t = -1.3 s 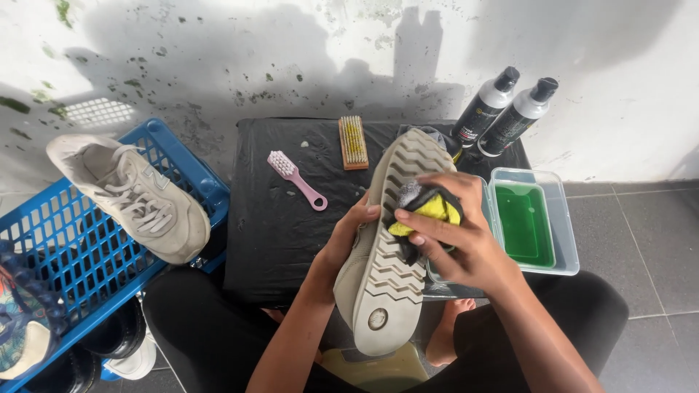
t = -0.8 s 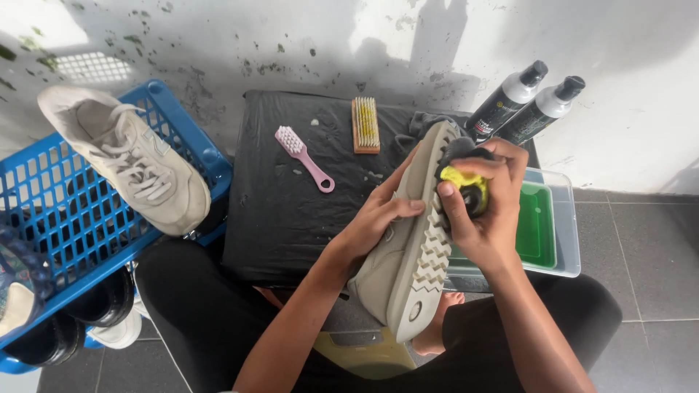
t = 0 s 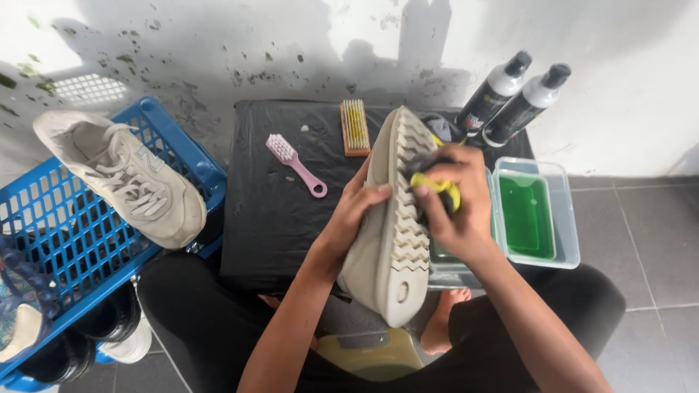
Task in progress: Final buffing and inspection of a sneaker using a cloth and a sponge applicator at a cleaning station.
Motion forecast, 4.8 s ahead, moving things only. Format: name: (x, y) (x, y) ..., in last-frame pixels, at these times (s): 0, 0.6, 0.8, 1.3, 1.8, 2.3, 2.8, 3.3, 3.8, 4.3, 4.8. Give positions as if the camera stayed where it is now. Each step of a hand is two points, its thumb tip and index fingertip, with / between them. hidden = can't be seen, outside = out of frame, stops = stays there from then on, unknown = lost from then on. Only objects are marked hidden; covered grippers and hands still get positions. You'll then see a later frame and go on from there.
grey sneaker with N logo: (392, 218) (366, 198) (360, 195) (381, 199) (384, 194) (425, 193) (413, 215) (412, 220) (413, 237) (419, 236) (425, 236)
grey and yellow cloth: (435, 186) (410, 258) (413, 242) (423, 195) (442, 180) (457, 175) (471, 170) (532, 142) (449, 178) (476, 168) (499, 155)
left hand: (396, 191)/(392, 139) (361, 164)/(337, 123) (351, 158)/(327, 120) (400, 182)/(364, 117) (402, 207)/(350, 120) (344, 147)/(359, 143) (373, 163)/(421, 166) (372, 182)/(400, 168) (416, 184)/(420, 142) (415, 190)/(416, 159) (421, 195)/(423, 160)
right hand: (423, 185)/(426, 176) (397, 266)/(399, 255) (400, 247)/(404, 239) (408, 187)/(412, 183) (447, 162)/(445, 158) (471, 169)/(415, 148) (456, 175)/(458, 173) (590, 116)/(622, 78) (408, 198)/(424, 197) (448, 161)/(457, 147) (471, 144)/(481, 134)

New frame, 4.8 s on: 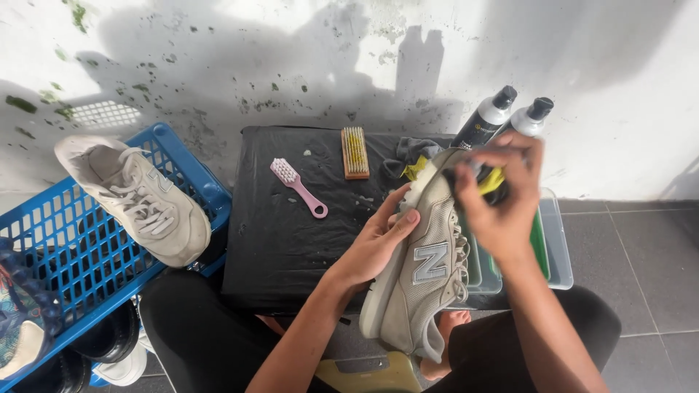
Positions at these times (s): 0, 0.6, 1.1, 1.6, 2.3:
grey and yellow cloth: (487, 178) (458, 207) (486, 183) (492, 169) (502, 170)
left hand: (418, 214)/(420, 182) (416, 208)/(421, 175) (413, 211)/(420, 179) (409, 205)/(417, 180) (400, 209)/(398, 193)
right hand: (462, 168)/(471, 159) (427, 204)/(434, 195) (455, 176)/(467, 167) (470, 158)/(478, 152) (489, 157)/(496, 155)

